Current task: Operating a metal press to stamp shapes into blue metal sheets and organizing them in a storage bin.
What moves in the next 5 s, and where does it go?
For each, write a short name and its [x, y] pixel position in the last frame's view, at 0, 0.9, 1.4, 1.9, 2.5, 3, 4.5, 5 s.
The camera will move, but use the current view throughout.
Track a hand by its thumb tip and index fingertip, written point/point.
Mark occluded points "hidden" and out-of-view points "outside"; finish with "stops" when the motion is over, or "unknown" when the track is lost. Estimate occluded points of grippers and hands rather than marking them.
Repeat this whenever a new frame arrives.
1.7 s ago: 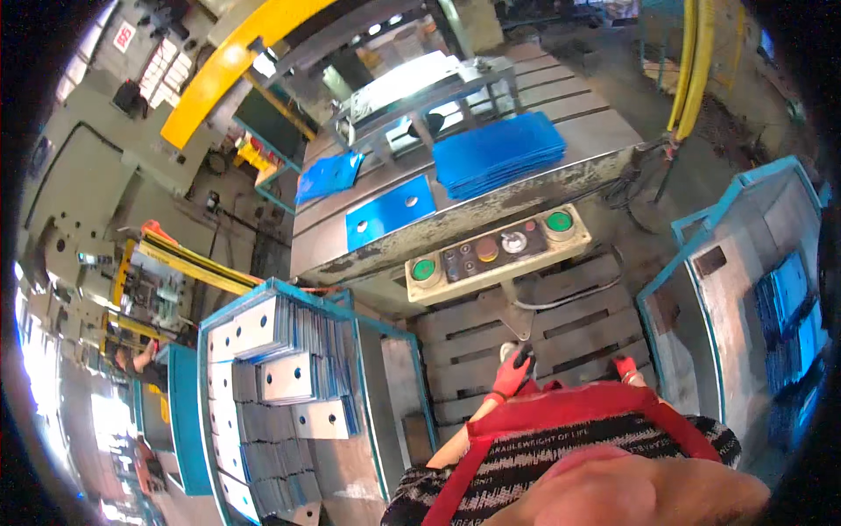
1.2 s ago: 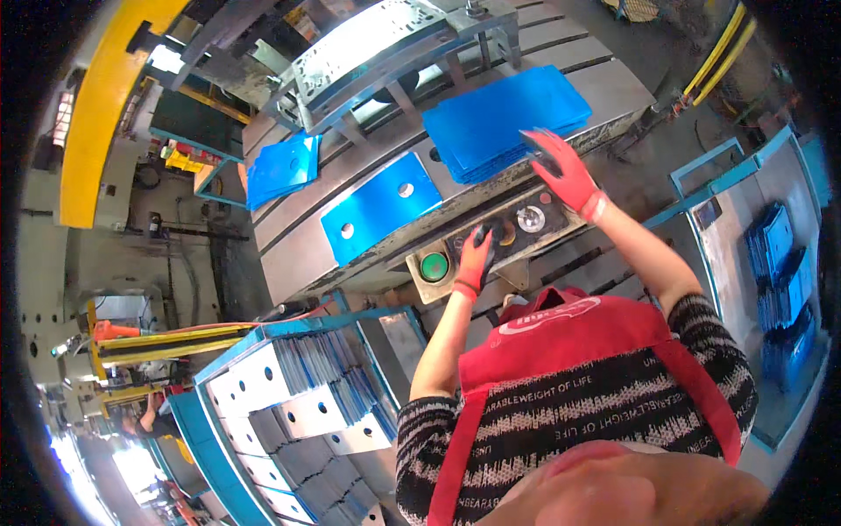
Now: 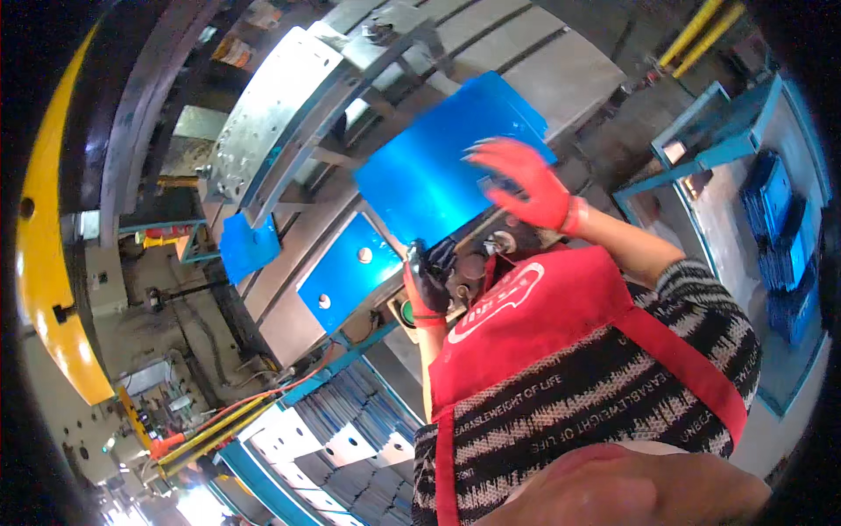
blue metal sheet with two holes and silver back: [447, 158] [448, 126] [251, 79] [251, 81] [250, 86] [247, 86] [231, 98] [231, 98]
left hand: [412, 250]/[424, 240] [412, 243]/[411, 229] [254, 217]/[227, 214] [252, 168]/[225, 157] [258, 158]/[228, 151] [252, 151]/[229, 147] [361, 341]/[346, 345] [440, 301]/[414, 315]
right hand: [493, 194]/[479, 161] [566, 100]/[554, 73] outside/[328, 1] [304, 8]/[312, 17] [303, 23]/[303, 3] [314, 51]/[314, 33] [632, 174]/[632, 164] [590, 198]/[595, 180]

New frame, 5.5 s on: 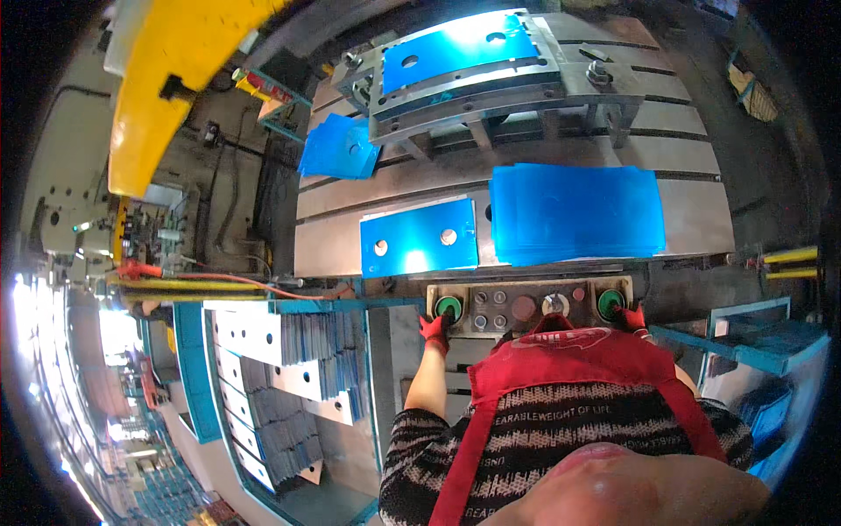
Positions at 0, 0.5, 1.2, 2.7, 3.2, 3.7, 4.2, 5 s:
blue metal sheet with two holes and silver back: [456, 50] [456, 50] [456, 50] [478, 119] [547, 198] [495, 192] [413, 234] [427, 233]
left hand: [446, 314]/[422, 312] [462, 308]/[450, 306] [427, 203]/[419, 181] [406, 110]/[412, 93] [470, 189]/[481, 178] [436, 173]/[445, 147] [392, 212]/[401, 198] [439, 216]/[428, 185]
right hand: [615, 307]/[628, 298] [636, 304]/[639, 301] [635, 310]/[628, 308] [690, 304]/[691, 285] [624, 249]/[610, 223] [611, 260]/[601, 225] [666, 272]/[652, 242] [654, 251]/[661, 228]

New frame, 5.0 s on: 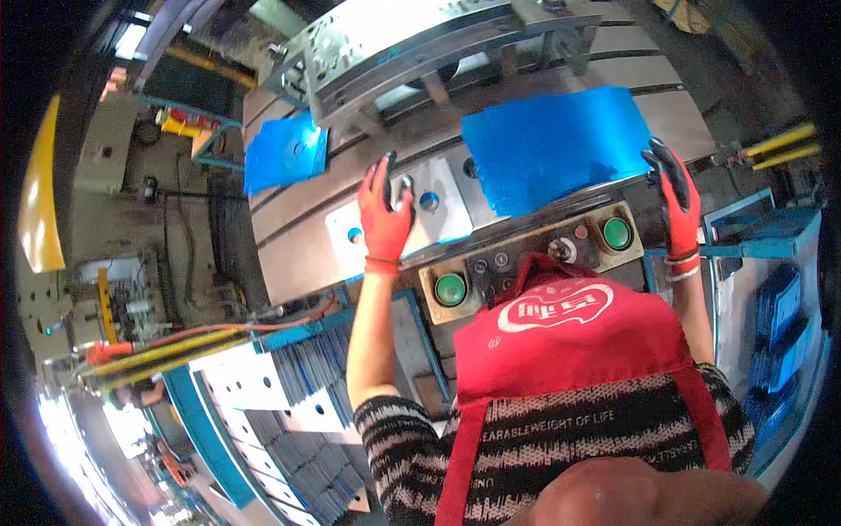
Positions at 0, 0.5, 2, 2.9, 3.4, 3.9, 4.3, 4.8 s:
blue metal sheet with two holes and silver back: [557, 146] [557, 143] [527, 137] [541, 96] [471, 38] [380, 3] outside [383, 9]
left hand: [407, 194]/[385, 161] [492, 145]/[458, 107] [493, 149]/[457, 117] [460, 119]/[457, 106] [358, 97]/[360, 84] [330, 89]/[294, 72] [358, 71]/[335, 49] [348, 81]/[325, 60]
right hand: [661, 170]/[660, 144] [638, 153]/[658, 127] [585, 96]/[593, 92] [633, 66]/[620, 54] [594, 34]/[582, 17] outside outside outside

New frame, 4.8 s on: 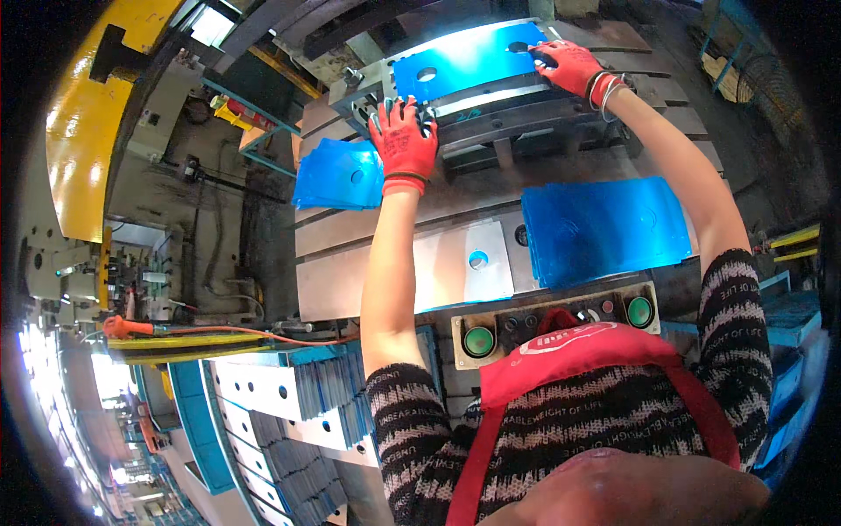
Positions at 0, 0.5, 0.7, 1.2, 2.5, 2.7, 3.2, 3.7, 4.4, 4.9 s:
blue metal sheet with two holes and silver back: [472, 60] [479, 56] [479, 60] [486, 57] [475, 62] [475, 62] [475, 62] [475, 62] [486, 56] [476, 120]
left hand: [430, 123]/[411, 98] [441, 83]/[416, 57] [474, 31]/[442, 3] [482, 66]/[459, 32] [462, 337]/[444, 336] [462, 336]/[446, 335] [463, 336]/[443, 335] [444, 225]/[433, 194] [469, 88]/[479, 56] [422, 157]/[442, 118]
right hand: [538, 64]/[534, 45] [555, 64]/[550, 43] [620, 98]/[618, 74] [721, 252]/[724, 238] [629, 304]/[643, 287] [633, 304]/[647, 287] [635, 307]/[645, 290] [645, 302]/[647, 292] [651, 349]/[646, 350] [660, 336]/[651, 341]

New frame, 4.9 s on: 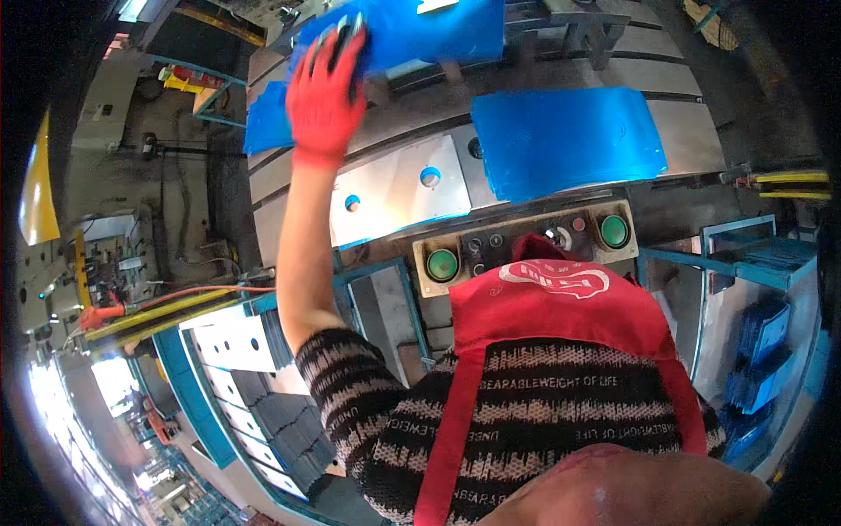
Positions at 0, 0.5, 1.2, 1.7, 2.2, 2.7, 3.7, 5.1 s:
blue metal sheet with two holes and silver back: [401, 26] [382, 201] [405, 200] stops
blue metal sheet with two holes and silver back: [568, 139] [568, 139] [568, 139] [561, 136] [559, 129] [578, 130] outside outside
left hand: [350, 79]/[365, 33] [362, 234]/[370, 202] [424, 180]/[414, 149] [467, 113]/[454, 100] [458, 112]/[446, 98] [491, 112]/[476, 77] [349, 85]/[320, 65] [364, 39]/[342, 15]
right hand: [641, 264]/[631, 269] [606, 246]/[598, 252] [679, 232]/[683, 228] [609, 164]/[621, 137] [606, 171]/[620, 141] [642, 164]/[653, 133] outside outside

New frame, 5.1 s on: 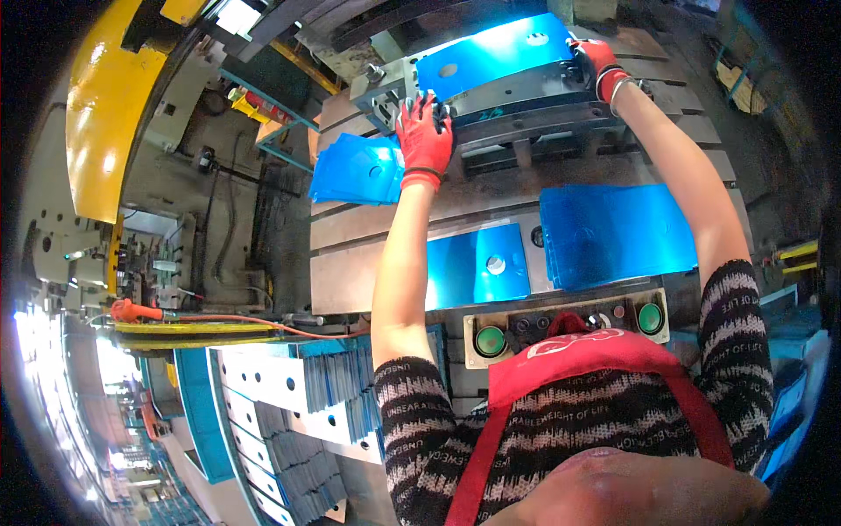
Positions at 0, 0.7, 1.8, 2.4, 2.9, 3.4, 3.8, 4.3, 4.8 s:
left hand: [447, 119]/[430, 93] [445, 123]/[431, 94] [499, 57]/[479, 38] [480, 147]/[465, 112] [449, 352]/[441, 349] [475, 341]/[460, 336] [462, 346]/[448, 343] [464, 343]/[444, 343] [447, 205]/[433, 181]
right hand: [566, 35]/[566, 46] [555, 80]/[551, 60] [724, 301]/[727, 291] [693, 296]/[695, 290] [642, 306]/[650, 292] [636, 313]/[655, 298] [638, 302]/[651, 289] [635, 298]/[651, 281] [643, 309]/[644, 296]

